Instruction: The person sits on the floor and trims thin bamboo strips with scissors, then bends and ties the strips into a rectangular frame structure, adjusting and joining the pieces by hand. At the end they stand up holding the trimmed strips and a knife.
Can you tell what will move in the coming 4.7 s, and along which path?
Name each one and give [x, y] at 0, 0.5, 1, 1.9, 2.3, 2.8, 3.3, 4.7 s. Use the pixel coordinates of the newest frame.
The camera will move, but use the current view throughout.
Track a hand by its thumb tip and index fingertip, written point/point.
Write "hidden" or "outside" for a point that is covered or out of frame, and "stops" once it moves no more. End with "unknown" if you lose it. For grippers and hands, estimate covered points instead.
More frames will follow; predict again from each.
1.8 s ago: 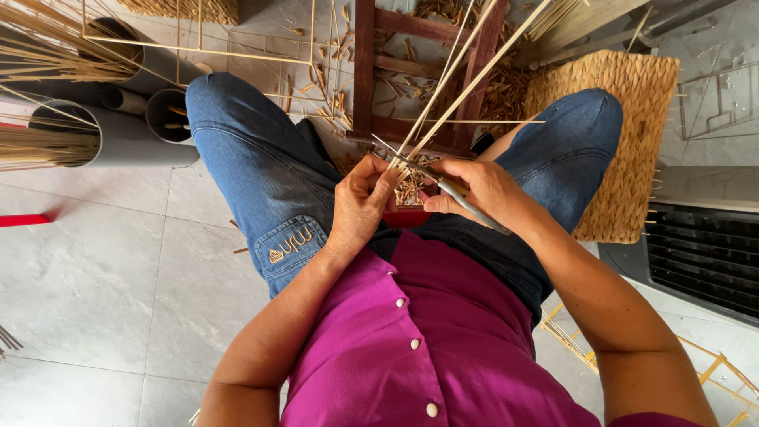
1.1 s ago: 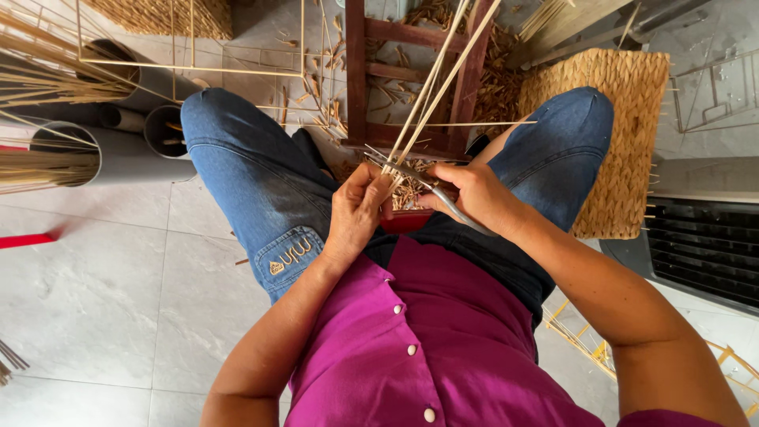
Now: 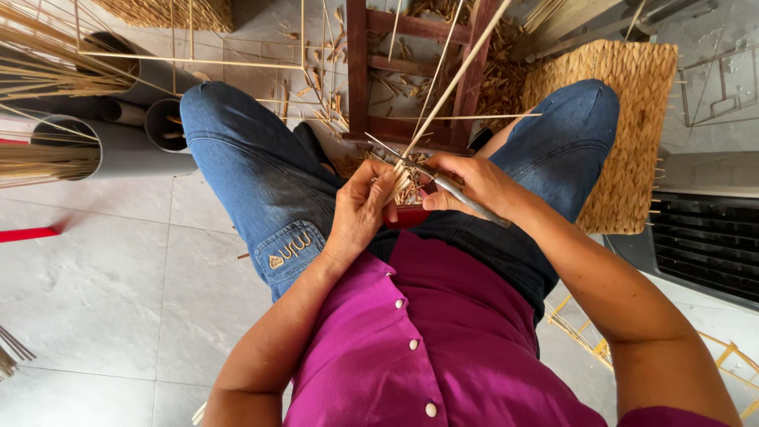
metal scissors: [434, 178] [428, 179] [425, 181] [416, 181] [410, 182] [403, 183] [426, 151] [608, 149]
bundle of flat bamboo strips: [395, 178] [391, 179] [390, 177] [386, 178] [380, 182] [379, 179] [370, 172] [382, 48]
bunch of thin bamboo sticks: [457, 74] [454, 74] [445, 73] [450, 60] [453, 56] [453, 49] [457, 11] [457, 11]
left hand: [389, 174]/[396, 180] [390, 175]/[397, 174] [388, 173]/[393, 174] [386, 171]/[389, 174] [378, 172]/[382, 178] [378, 171]/[382, 175] [364, 173]/[379, 182] outside
right hand: [421, 206]/[423, 175] [415, 208]/[415, 176] [415, 200]/[420, 177] [414, 199]/[423, 183] [414, 196]/[421, 183] [407, 194]/[412, 181] [431, 155]/[429, 148] [301, 247]/[311, 266]

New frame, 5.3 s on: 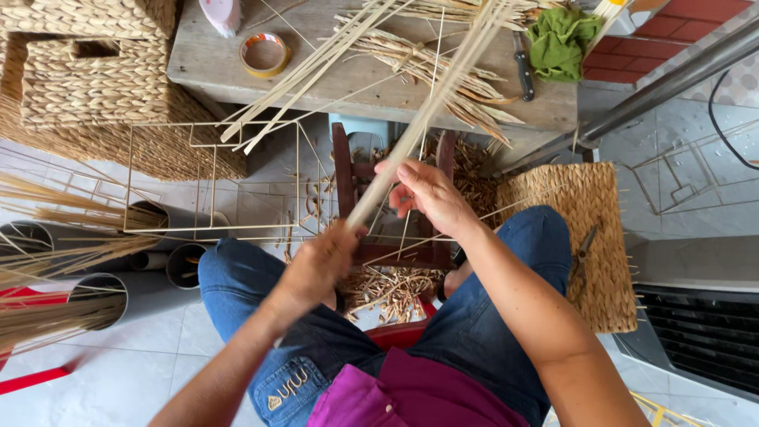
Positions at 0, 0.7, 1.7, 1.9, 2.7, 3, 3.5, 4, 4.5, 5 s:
black-handled knife: [523, 66] [523, 66] [523, 66] [523, 66] [523, 66] [523, 66] [525, 69] [544, 140] [468, 187] [413, 220]
dark red wooden stool: [394, 202] [394, 202] [394, 202] [394, 202] [394, 202] [394, 202] [394, 202] [394, 202] [400, 197] [384, 242]
bundle of flat bamboo strips: [425, 113] [310, 60] [276, 91] stops
bunch of thin bamboo sticks: [421, 160] [421, 160] [421, 160] [421, 160] [452, 244] [456, 201] [401, 190] [177, 237] [193, 216] [167, 238]
left hand: [349, 238]/[357, 232] [274, 79]/[269, 66] [411, 141]/[401, 128] [438, 187]/[399, 146] [433, 248]/[427, 236] [420, 227]/[415, 224] [373, 227]/[373, 231] [205, 238]/[236, 236] [231, 246]/[256, 244] [201, 261]/[231, 251]
right hand: [406, 172]/[389, 178] [419, 170]/[411, 173] [465, 159]/[460, 157] [463, 167]/[459, 164] [560, 108]/[555, 104] [534, 86]/[535, 72] [532, 84]/[540, 69] [523, 141]/[531, 125] [403, 272]/[393, 238] [403, 233]/[401, 210]

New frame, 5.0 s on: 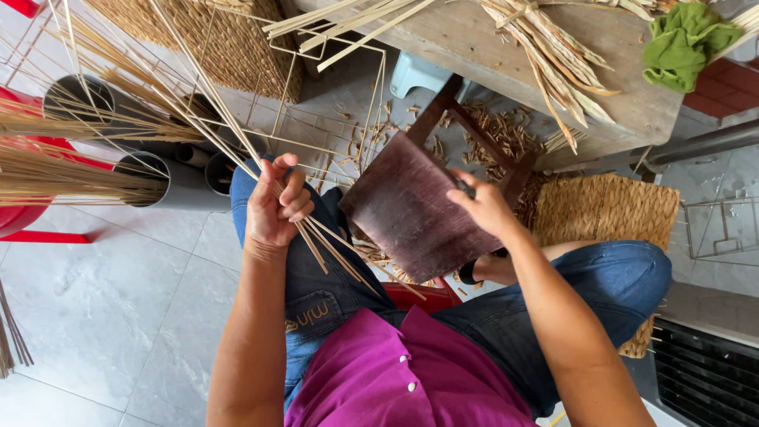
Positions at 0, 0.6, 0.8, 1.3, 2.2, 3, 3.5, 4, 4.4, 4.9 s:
black-handled knife: [463, 187] [540, 144] [552, 151] [539, 180] [426, 194] [400, 213] [481, 126] [492, 135] [518, 148] [524, 169]
dark red wooden stool: [425, 202] [456, 187] [468, 184] [457, 198] [432, 211] stops
bunch of thin bamboo sticks: [231, 130] [244, 125] [247, 123] [260, 123] [264, 123] [342, 90] [478, 84] [494, 94] [505, 109] [507, 121]
left hand: [261, 163]/[292, 161] [264, 158]/[301, 157] [269, 155]/[305, 154] [283, 148]/[318, 149] [304, 139]/[332, 140] [378, 198]/[389, 185] [366, 208]/[377, 200] [402, 237]/[403, 220] [411, 228]/[410, 211] [421, 238]/[422, 219]
right hand: [451, 196]/[453, 174] [518, 162]/[514, 159] [527, 156]/[526, 154] [514, 183]/[516, 187] [414, 206]/[409, 188] [389, 216]/[386, 221] [461, 130]/[453, 134] [470, 127]/[467, 129] [491, 138]/[495, 130] [488, 158]/[492, 153]

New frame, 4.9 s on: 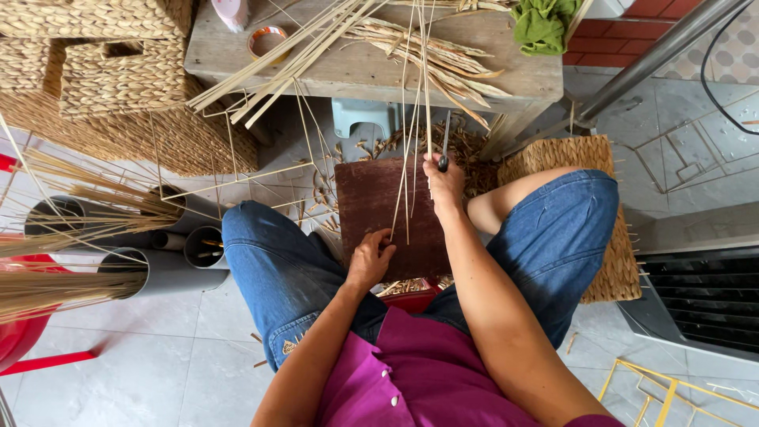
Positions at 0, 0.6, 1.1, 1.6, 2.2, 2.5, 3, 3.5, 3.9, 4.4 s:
black-handled knife: [445, 152] [449, 157] [437, 178] [449, 180] [439, 181] [438, 183] [443, 173] [439, 176] [432, 172] [414, 172]
bunch of thin bamboo sticks: [419, 119] [416, 112] [413, 111] [420, 115] [415, 116] [415, 113] [417, 117] [418, 115] [417, 105] [423, 103]
left hand: [393, 246]/[389, 229] [390, 250]/[388, 234] [380, 237]/[381, 228] [376, 231]/[378, 220] [374, 238]/[376, 229] [371, 239]/[374, 230] [371, 239]/[374, 230] [379, 221]/[379, 211] [404, 168]/[393, 156] [412, 147]/[413, 160]
right hand: [422, 156]/[424, 150] [426, 160]/[428, 166] [416, 188]/[416, 190] [427, 180]/[429, 178] [420, 184]/[429, 185] [422, 190]/[431, 194] [418, 178]/[424, 174] [425, 179]/[435, 167] [419, 175]/[424, 169] [403, 181]/[402, 188]

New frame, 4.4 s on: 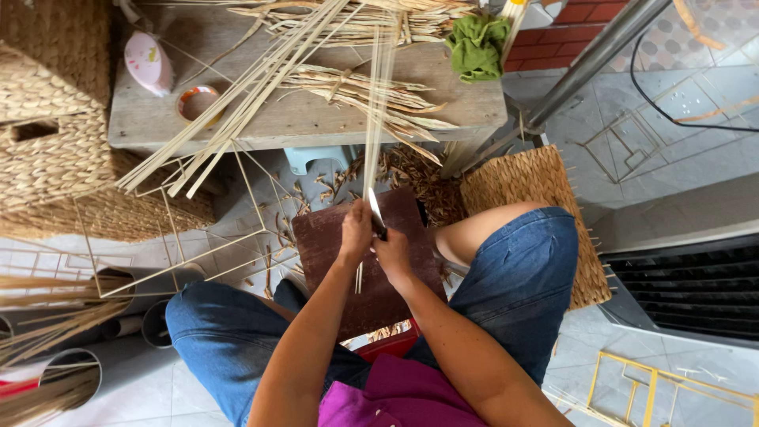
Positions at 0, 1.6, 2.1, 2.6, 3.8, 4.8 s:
black-handled knife: [377, 218] [513, 215] [485, 198] [471, 211] outside hidden
bunch of thin bamboo sticks: [375, 148] [331, 151] [338, 175] [345, 151] outside hidden
left hand: [371, 195]/[374, 206] [305, 282]/[315, 285] [327, 245]/[335, 250] [308, 224]/[314, 234] outside/[749, 314] outside
right hand: [367, 230]/[368, 236] [492, 201]/[485, 193] [464, 195]/[457, 193] [451, 207]/[446, 211] outside unknown

